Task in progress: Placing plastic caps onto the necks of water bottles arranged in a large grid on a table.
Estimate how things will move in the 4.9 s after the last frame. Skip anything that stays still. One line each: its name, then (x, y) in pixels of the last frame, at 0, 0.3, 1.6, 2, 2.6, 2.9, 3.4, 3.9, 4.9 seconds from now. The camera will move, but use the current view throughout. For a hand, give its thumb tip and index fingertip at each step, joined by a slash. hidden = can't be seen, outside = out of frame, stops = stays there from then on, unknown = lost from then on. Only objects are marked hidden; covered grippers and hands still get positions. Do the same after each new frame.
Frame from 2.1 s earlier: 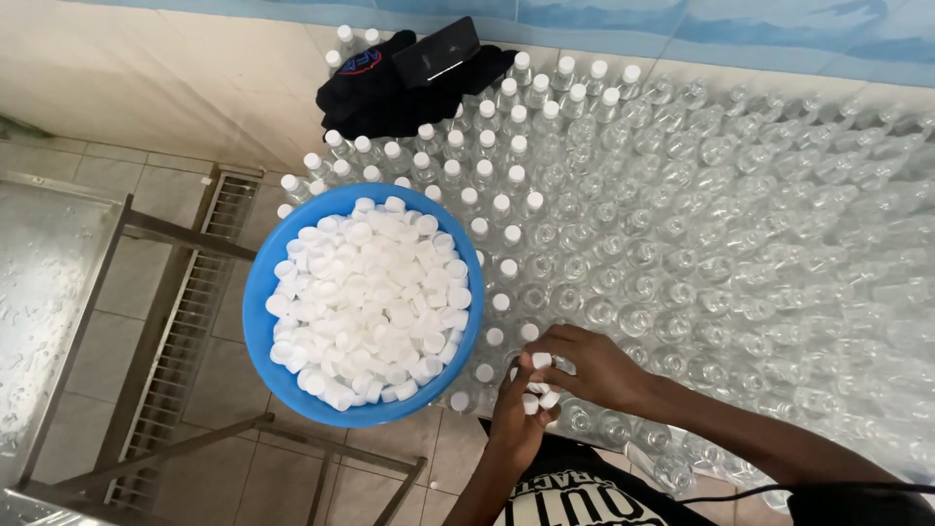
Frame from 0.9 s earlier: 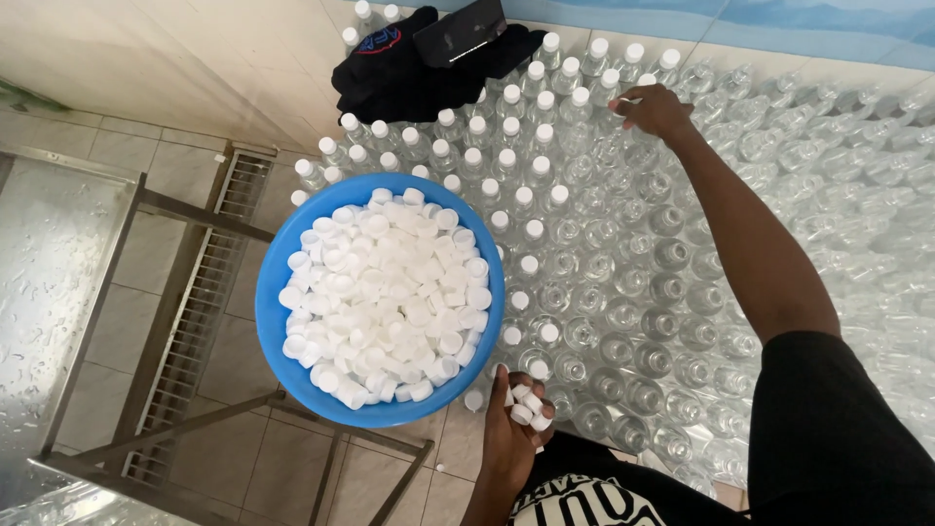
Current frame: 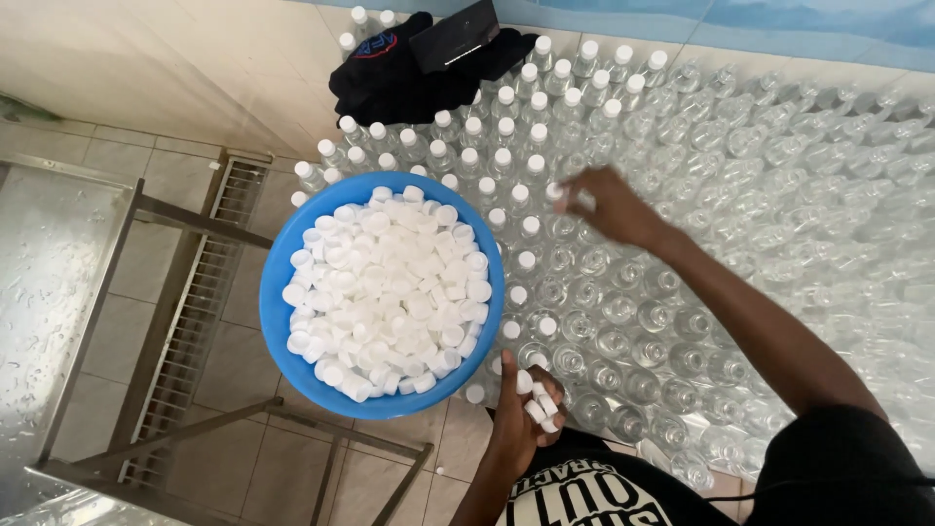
handful of white bottle caps: (538, 403) (556, 422) (533, 401) (526, 398) (527, 395) (527, 394) (533, 399) (548, 403) (547, 399)
left hand: (504, 354)/(549, 394) (520, 360)/(574, 415) (542, 387)/(533, 374) (535, 386)/(526, 371) (537, 383)/(528, 372) (537, 381)/(528, 372) (539, 380)/(533, 376) (542, 362)/(547, 363) (536, 367)/(541, 366)
right hand: (567, 207)/(560, 192) (542, 393)/(532, 379) (566, 142)/(574, 119) (562, 141)/(566, 122) (559, 124)/(560, 125) (560, 125)/(561, 126) (549, 135)/(554, 118) (550, 383)/(530, 355) (562, 360)/(548, 347)

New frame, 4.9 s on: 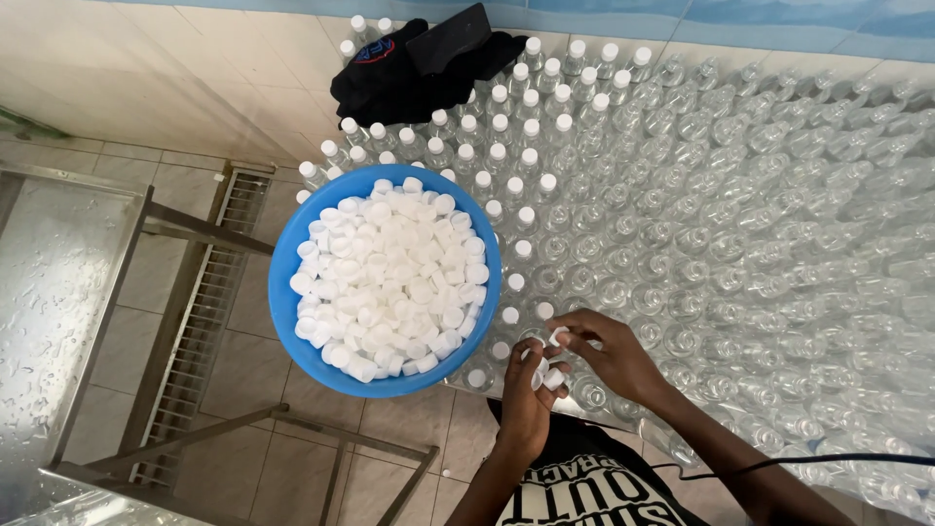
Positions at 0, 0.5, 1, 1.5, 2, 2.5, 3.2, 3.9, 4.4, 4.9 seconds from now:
white bottle cap: (558, 336) (611, 213) (596, 130) stops
white bottle cap: hidden hidden hidden hidden hidden hidden (561, 331) (571, 147) stops
handful of white bottle caps: (546, 376) (531, 380) (503, 388) (509, 379) (519, 367) (530, 384) (549, 399) (510, 394) (515, 387) (513, 394)
left hand: (536, 345)/(541, 345) (521, 351)/(524, 352) (490, 363)/(491, 360) (503, 352)/(503, 354) (517, 348)/(524, 326) (530, 358)/(540, 340) (555, 368)/(555, 330) (514, 383)/(516, 363) (521, 374)/(524, 356) (518, 369)/(521, 349)
right hand: (560, 335)/(546, 325) (605, 224)/(604, 198) (586, 139)/(592, 120) (587, 127)/(584, 126) (593, 127)/(588, 128) (585, 131)/(591, 107) (573, 336)/(553, 325) (555, 152)/(570, 142) (567, 145)/(564, 144) (565, 145)/(566, 146)

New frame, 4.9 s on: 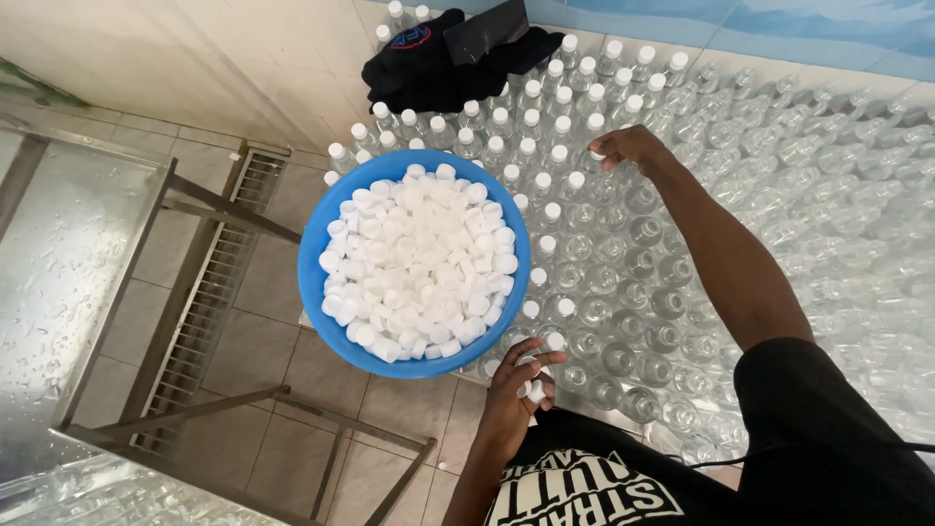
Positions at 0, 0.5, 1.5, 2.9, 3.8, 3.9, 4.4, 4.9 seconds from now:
white bottle cap: hidden hidden hidden hidden hidden hidden (593, 224) (587, 204)
handful of white bottle caps: (532, 387) (533, 383) (509, 397) (537, 375) (554, 381) (556, 380) (536, 395) (512, 399)
left hand: (538, 363)/(541, 344) (530, 360)/(534, 350) (494, 359)/(509, 375) (524, 353)/(540, 344) (581, 372)/(574, 346) (576, 374)/(573, 364) (537, 398)/(538, 357) (515, 405)/(513, 369)
right hand: (593, 145)/(592, 147) (591, 169)/(595, 151) (601, 184)/(610, 168) (602, 174)/(604, 176) (556, 405)/(542, 372) (563, 399)/(544, 373) (590, 238)/(585, 219) (578, 211)/(586, 199)

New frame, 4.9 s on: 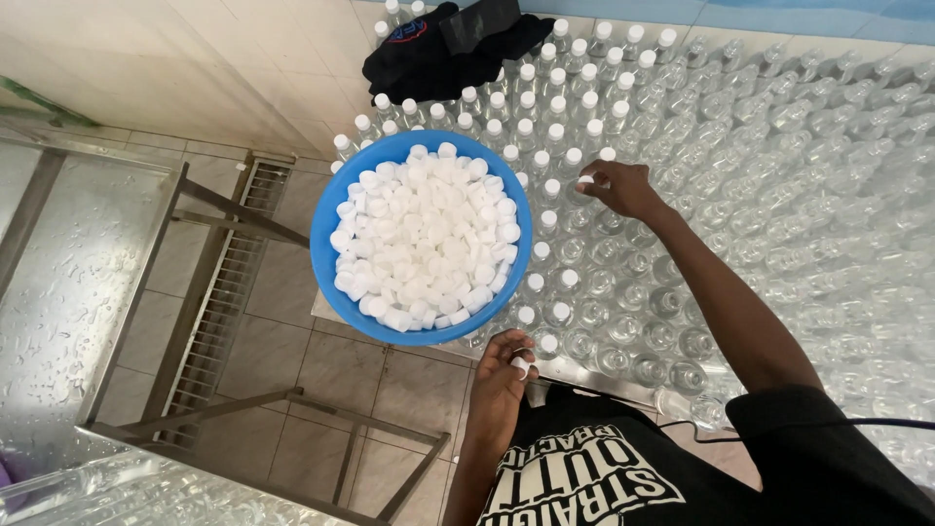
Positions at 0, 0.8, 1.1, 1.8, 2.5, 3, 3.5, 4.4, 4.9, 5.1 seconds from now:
white bottle cap: hidden hidden hidden (578, 328) (617, 184) (614, 179) (615, 179) stops
handful of white bottle caps: (520, 364) (522, 352) (536, 351) hidden hidden hidden hidden hidden hidden hidden
left hand: (524, 369)/(520, 335) (528, 355)/(523, 329) (535, 347)/(528, 319) (565, 360)/(533, 297) (469, 341)/(462, 320) (466, 335)/(460, 315) (466, 334)/(459, 317) (438, 260)/(420, 208) (422, 238)/(417, 219) (411, 231)/(411, 221)
right hand: (577, 187)/(585, 176) (577, 179)/(577, 181) (576, 184)/(585, 164) (583, 346)/(570, 320) (614, 193)/(612, 176) (609, 184)/(607, 183) (613, 185)/(601, 183) (654, 242)/(653, 217) (658, 274)/(658, 249) (659, 277)/(658, 253)

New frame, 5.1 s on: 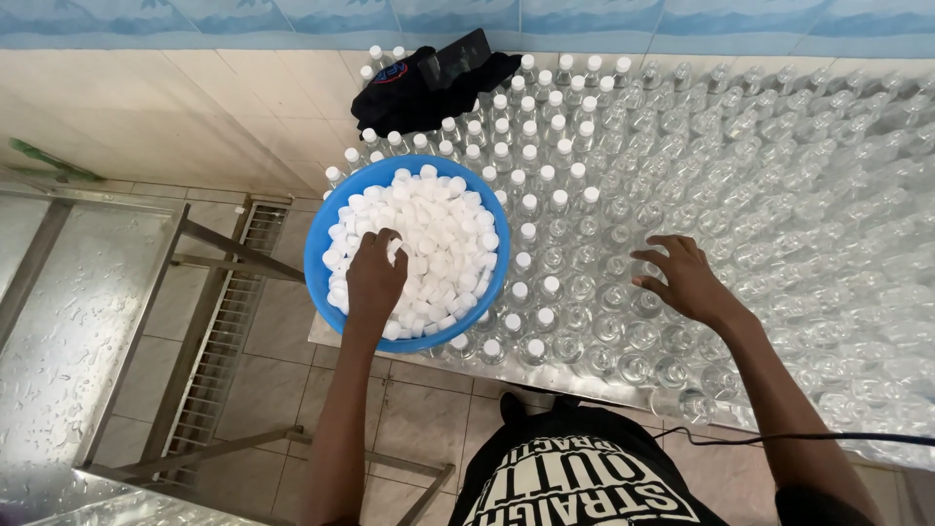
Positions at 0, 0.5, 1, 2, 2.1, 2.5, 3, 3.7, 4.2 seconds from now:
white bottle cap: hidden hidden hidden (612, 316) (628, 295) (631, 177) (602, 152) stops
handful of white bottle caps: (393, 251) (388, 271) (490, 333) (291, 424) (276, 418) (272, 446) (314, 457) (397, 370) (540, 343)
left hand: (399, 251)/(399, 242) (397, 259)/(409, 246) (499, 308)/(517, 294) (261, 419)/(257, 410) (259, 409)/(253, 384) (273, 435)/(275, 433) (318, 446)/(303, 420) (395, 347)/(381, 340) (550, 311)/(559, 298)
right hand: (636, 280)/(634, 258) (626, 299)/(624, 280) (569, 318)/(560, 280) (603, 325)/(601, 303) (617, 305)/(614, 283) (622, 188)/(625, 163) (586, 159)/(597, 150) (600, 152)/(601, 150) (598, 160)/(602, 142)

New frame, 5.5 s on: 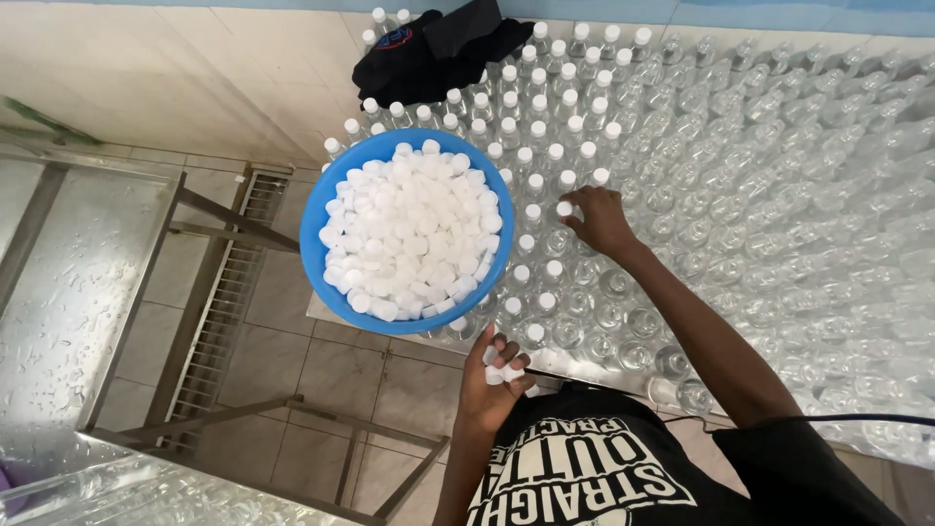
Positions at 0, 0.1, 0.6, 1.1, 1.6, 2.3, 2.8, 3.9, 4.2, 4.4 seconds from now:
white bottle cap: hidden hidden hidden hidden (522, 327) (570, 274) (601, 239) (595, 205) stops
handful of white bottle caps: (503, 374) (506, 374) (509, 367) (516, 360) (528, 356) (558, 362) (550, 364) (555, 358) (554, 351) (558, 351)
left hand: (491, 327)/(501, 349) (496, 330)/(503, 350) (502, 323)/(506, 344) (510, 317)/(509, 343) (521, 310)/(536, 320) (585, 330)/(585, 334) (540, 309)/(560, 349) (554, 333)/(560, 338) (555, 329)/(560, 331) (555, 325)/(560, 328)
right hand: (564, 219)/(562, 200) (566, 217)/(562, 199) (557, 204)/(558, 206) (560, 206)/(559, 204) (561, 209)/(561, 197) (566, 359)/(556, 337) (599, 255)/(593, 227) (590, 202)/(586, 202) (590, 205)/(587, 201) (596, 208)/(591, 202)

